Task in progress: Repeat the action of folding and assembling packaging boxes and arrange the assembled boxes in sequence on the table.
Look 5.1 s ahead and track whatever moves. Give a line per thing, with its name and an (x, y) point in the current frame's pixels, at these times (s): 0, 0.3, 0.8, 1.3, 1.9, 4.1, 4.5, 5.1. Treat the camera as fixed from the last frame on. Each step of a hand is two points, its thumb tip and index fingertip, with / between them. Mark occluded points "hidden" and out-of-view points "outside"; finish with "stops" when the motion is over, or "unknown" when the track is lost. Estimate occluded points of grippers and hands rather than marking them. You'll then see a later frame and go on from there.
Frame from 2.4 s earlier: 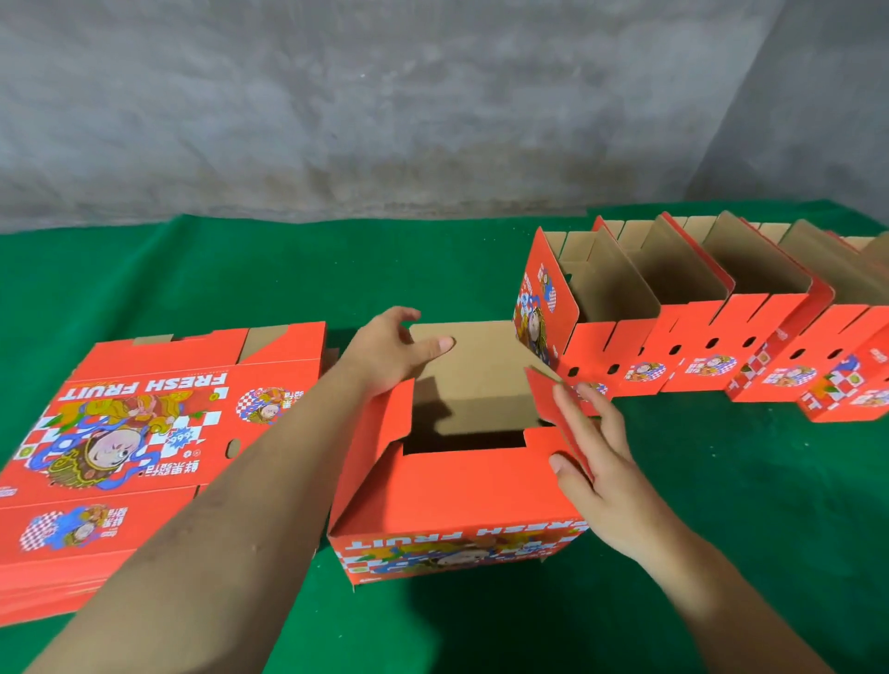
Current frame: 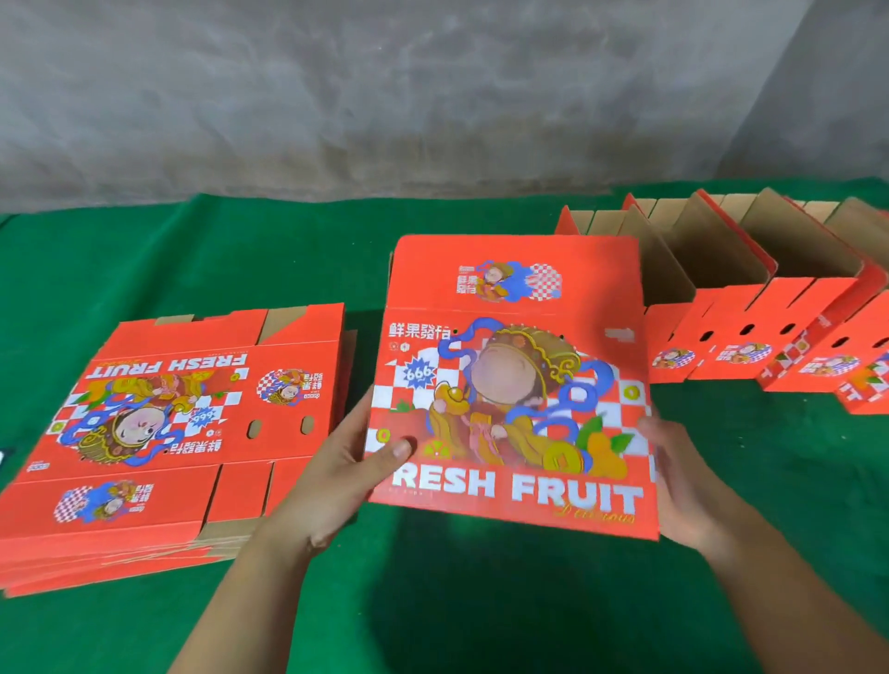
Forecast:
red fruit packaging box: (511, 389) (502, 379) (542, 312) (564, 263) (579, 269) stops
red fruit packaging box: (174, 424) (174, 424) (174, 424) (174, 424) (174, 424) (515, 443) (510, 444) (501, 447)
left hand: (414, 445)/(410, 391) (406, 406)/(386, 365) (539, 398)/(502, 334) (529, 357)/(515, 305) (474, 383)/(475, 363) (390, 454)/(337, 425) unknown
right hand: (616, 416)/(582, 400) (557, 439)/(630, 370) (515, 402)/(585, 369) (538, 371)/(590, 336) (475, 390)/(488, 373) unknown

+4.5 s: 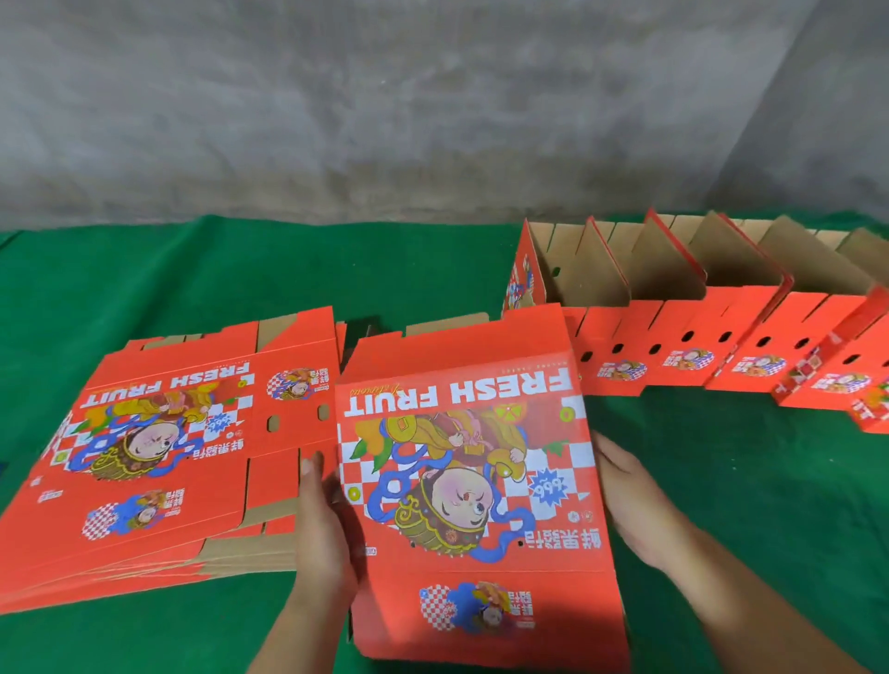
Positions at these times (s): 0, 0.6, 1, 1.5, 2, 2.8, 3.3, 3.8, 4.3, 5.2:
red fruit packaging box: (506, 463) (498, 466) (519, 477) (506, 472) (514, 471) (498, 460) (502, 485) (508, 489) (503, 479) (515, 477)

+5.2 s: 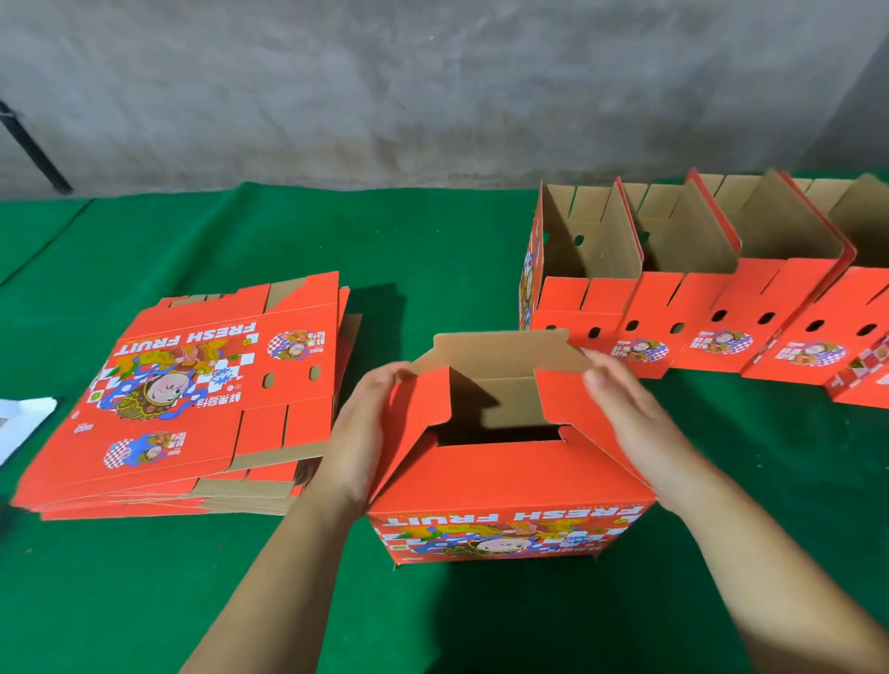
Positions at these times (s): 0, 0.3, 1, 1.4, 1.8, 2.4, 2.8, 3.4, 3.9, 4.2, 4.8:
red fruit packaging box: (503, 452) (511, 465) (508, 467) (523, 475) (518, 407) (451, 359) (428, 315) (484, 265) (534, 233) (552, 237) (512, 227)
left hand: (405, 373)/(416, 370) (446, 390)/(419, 395) (470, 419)/(415, 368) (396, 395)/(431, 430) (387, 374)/(382, 340) (382, 384)/(370, 331) (489, 391)/(431, 319) (466, 341)/(454, 292) (514, 327)/(506, 285) (526, 335)/(530, 307) (352, 374)/(355, 349)
right hand: (579, 380)/(580, 345) (592, 342)/(569, 356) (537, 417)/(564, 386) (635, 347)/(594, 372) (617, 380)/(581, 398) (535, 424)/(598, 358) (439, 406)/(555, 345) (486, 364)/(540, 322) (508, 330)/(552, 301) (518, 331)/(550, 305) (382, 367)/(380, 360)

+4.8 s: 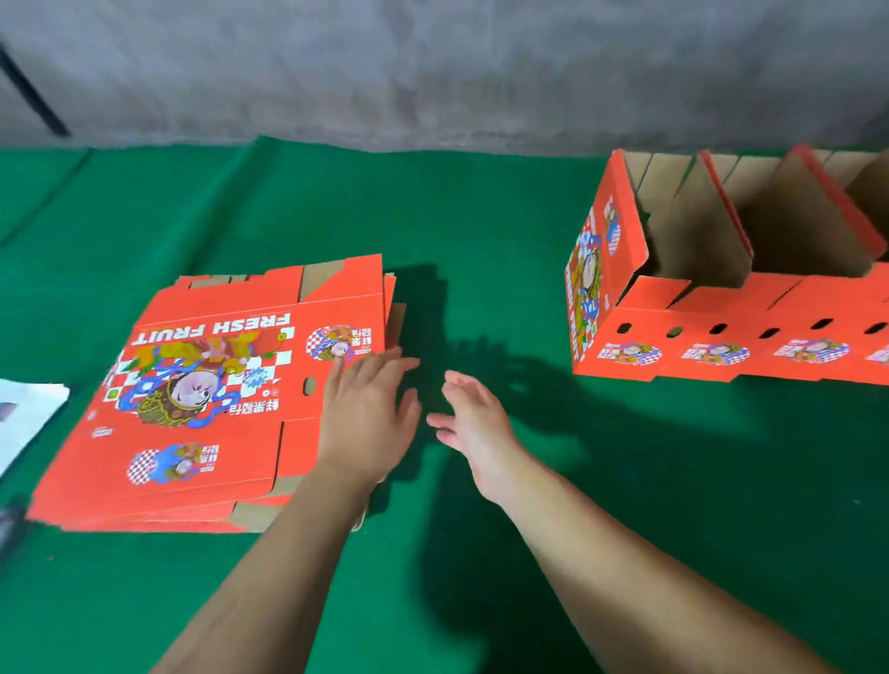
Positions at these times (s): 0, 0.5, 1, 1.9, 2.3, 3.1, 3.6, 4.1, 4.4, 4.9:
red fruit packaging box: (229, 389) (331, 410) (478, 412) (554, 422) (561, 433) (539, 435) (539, 443) stops
left hand: (413, 393)/(414, 360) (465, 519)/(459, 464) (413, 434)/(313, 387) (461, 465)/(429, 408) (458, 498)/(451, 446) (464, 381)/(379, 290) (360, 376)/(383, 361) (432, 423)/(459, 364) (501, 374)/(512, 357) (506, 406)/(472, 280)
right hand: (448, 384)/(441, 373) (458, 450)/(450, 452) (651, 515)/(632, 476) (721, 450)/(665, 456) (740, 462)/(689, 464) (733, 496)/(679, 464) (829, 498)/(715, 455) (678, 469)/(755, 417) (690, 464)/(729, 404) (661, 501)/(682, 428)

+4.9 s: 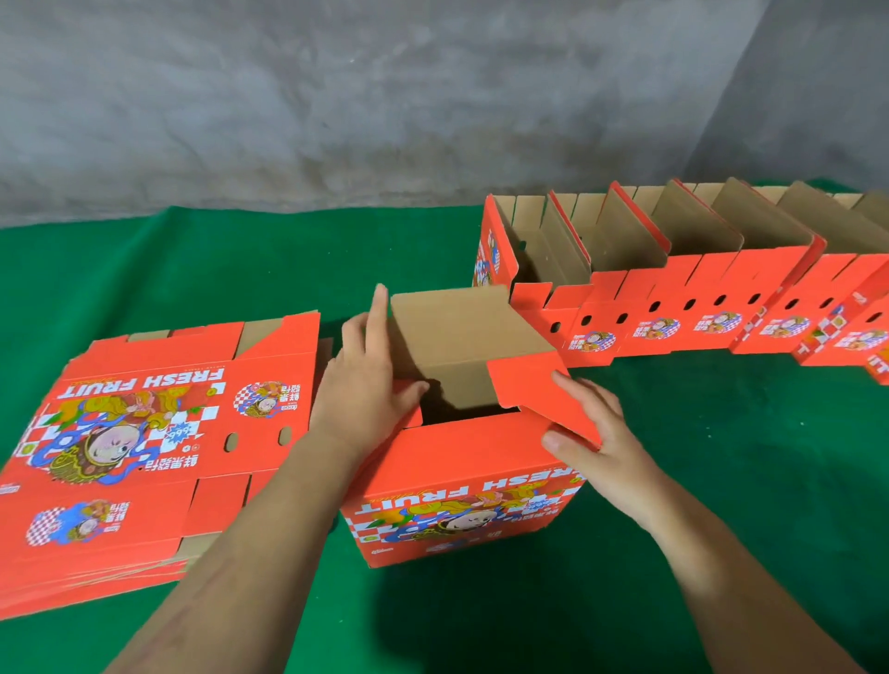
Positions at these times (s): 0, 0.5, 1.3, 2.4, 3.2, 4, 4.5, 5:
red fruit packaging box: (531, 261) (531, 261) (531, 261) (531, 261) (531, 261) (521, 195) (502, 171) (495, 162)
red fruit packaging box: (465, 438) (463, 458) (472, 463) (488, 380) (598, 415) (550, 291) (527, 241) (520, 222)
left hand: (425, 390)/(382, 292) (447, 419)/(432, 355) (363, 387)/(380, 412) (421, 403)/(394, 373) (567, 461)/(526, 419) (508, 342)/(507, 353) (492, 289)/(506, 303) (488, 298)/(512, 311)
right hand: (544, 432)/(550, 377) (509, 385)/(536, 355) (572, 338)/(549, 361) (569, 457)/(626, 377) (565, 559)/(648, 496) (531, 393)/(601, 374) (509, 312)/(558, 324) (487, 307)/(487, 318)

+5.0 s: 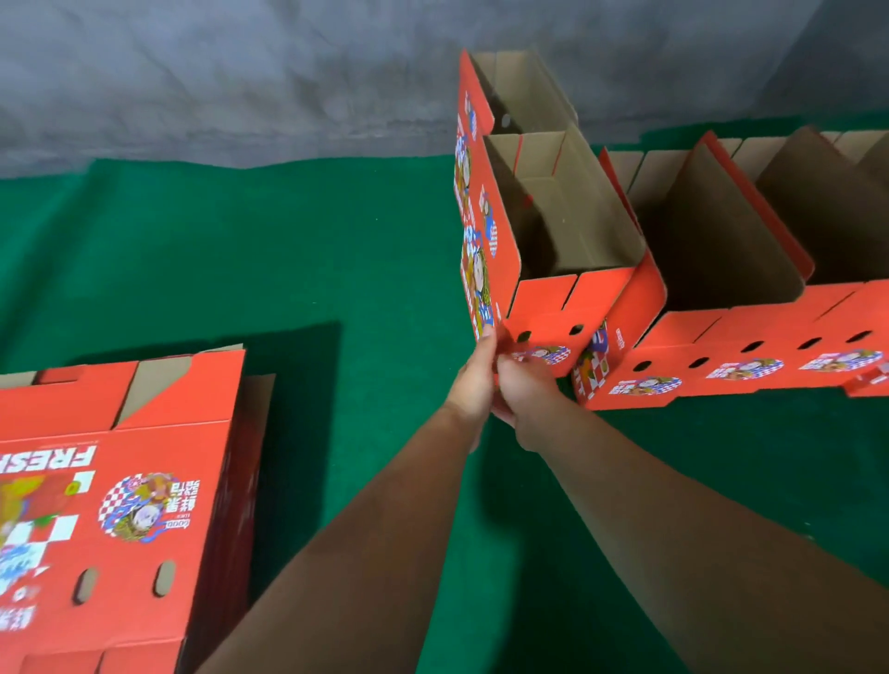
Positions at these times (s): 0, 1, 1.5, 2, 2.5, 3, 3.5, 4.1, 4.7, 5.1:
red fruit packaging box: (511, 104) (490, 110) stops
red fruit packaging box: (549, 257) (494, 487) stops
red fruit packaging box: (97, 514) (201, 511) (382, 536) (418, 502) (416, 500) (448, 494) (520, 484) (495, 493) (506, 494) (500, 500)
flat red fruit packaging box: hidden outside outside (30, 587) outside outside stops
left hand: (492, 330)/(529, 346) outside/(293, 596) outside/(76, 640) (34, 642)/(94, 562) (136, 581)/(155, 528) (137, 604)/(230, 599) outside/(255, 571) outside/(147, 615) (276, 579)/(203, 468) (353, 524)/(272, 403)
right hand: (491, 343)/(491, 353) (292, 596)/(280, 598) (556, 578)/(537, 594) (635, 593)/(612, 587) (619, 577)/(600, 575) (617, 559)/(543, 565) (625, 619)/(569, 586) (797, 657)/(718, 552) outside/(700, 568) outside/(706, 575)

